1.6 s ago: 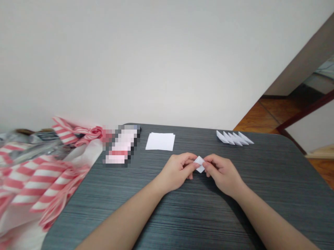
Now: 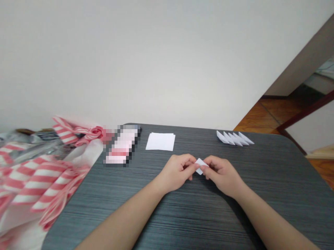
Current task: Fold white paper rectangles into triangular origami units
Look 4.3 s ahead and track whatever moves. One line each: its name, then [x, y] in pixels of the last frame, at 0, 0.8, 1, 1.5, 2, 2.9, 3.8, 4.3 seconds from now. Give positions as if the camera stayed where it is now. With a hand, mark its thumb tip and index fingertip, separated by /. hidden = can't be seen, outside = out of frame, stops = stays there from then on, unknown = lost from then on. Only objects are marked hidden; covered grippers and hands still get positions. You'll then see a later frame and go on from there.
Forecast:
left hand: [200, 166]/[199, 170] [200, 165]/[199, 173] [200, 166]/[198, 175] [199, 164]/[198, 176] [199, 166]/[198, 177] [198, 164]/[195, 175] [194, 160]/[193, 170] [196, 162]/[195, 169]
right hand: [201, 167]/[203, 173] [202, 166]/[202, 174] [201, 167]/[202, 174] [202, 166]/[203, 173] stops

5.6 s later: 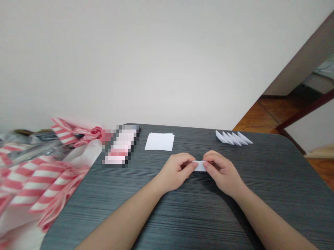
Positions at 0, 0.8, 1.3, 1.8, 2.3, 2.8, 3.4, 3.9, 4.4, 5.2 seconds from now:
left hand: [198, 164]/[196, 171] [193, 158]/[197, 166] [196, 161]/[195, 168] [194, 159]/[192, 170] [195, 162]/[198, 170] [201, 170]/[200, 165] [197, 165]/[199, 170] [197, 165]/[197, 172] [198, 167]/[194, 177] [196, 163]/[193, 175]
right hand: [204, 163]/[202, 168] [202, 168]/[194, 167] [204, 166]/[196, 167] [202, 170]/[196, 167] [203, 168]/[198, 167] [203, 164]/[202, 164] [202, 164]/[201, 172] [202, 164]/[203, 174] [200, 165]/[202, 174] [202, 165]/[205, 174]

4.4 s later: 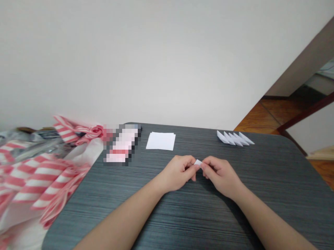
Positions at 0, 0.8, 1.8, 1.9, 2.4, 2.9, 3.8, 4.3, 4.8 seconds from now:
left hand: [199, 167]/[195, 177] [197, 163]/[194, 175] [196, 162]/[193, 174] [196, 162]/[193, 173] [195, 162]/[192, 173] [198, 164]/[196, 171] [197, 163]/[194, 176] [195, 162]/[193, 174] [197, 163]/[197, 169]

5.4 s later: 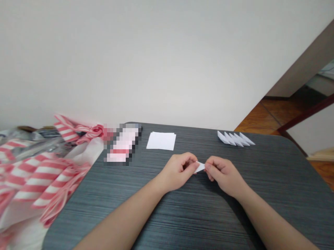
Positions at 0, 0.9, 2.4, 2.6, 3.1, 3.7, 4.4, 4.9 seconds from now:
left hand: [198, 165]/[198, 168] [202, 171]/[203, 166] [199, 166]/[202, 158] [199, 166]/[202, 158] [198, 166]/[199, 157] [199, 164]/[197, 173] [199, 164]/[196, 174] [198, 164]/[195, 175]
right hand: [206, 166]/[209, 175] [201, 169]/[202, 169] [204, 165]/[199, 164] [204, 166]/[200, 167] [198, 169]/[199, 170] [200, 168]/[200, 173] [200, 168]/[202, 176] [201, 166]/[204, 176]

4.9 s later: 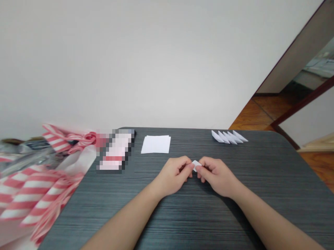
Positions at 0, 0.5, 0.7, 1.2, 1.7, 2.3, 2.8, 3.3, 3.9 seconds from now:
left hand: [194, 166]/[191, 176] [193, 165]/[192, 174] [193, 165]/[192, 174] [192, 165]/[191, 174] [192, 165]/[193, 175] [194, 166]/[194, 174] [192, 162]/[192, 170] [193, 164]/[194, 162] [190, 160]/[191, 165]
right hand: [196, 167]/[200, 177] [194, 173]/[197, 179] [194, 172]/[197, 181] [194, 174]/[197, 182] [196, 168]/[196, 175] [197, 167]/[198, 174] [199, 164]/[199, 171] [203, 160]/[201, 162] [204, 162]/[202, 162]

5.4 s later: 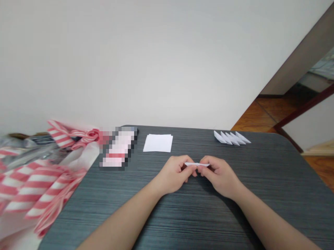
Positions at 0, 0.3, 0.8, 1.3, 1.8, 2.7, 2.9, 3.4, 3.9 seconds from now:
right hand: [199, 167]/[199, 174] [199, 167]/[201, 174] [199, 168]/[200, 176] [197, 170]/[200, 178] [200, 167]/[202, 174] [199, 167]/[200, 173] [200, 169]/[203, 176] [203, 163]/[204, 171] [204, 161]/[204, 169]

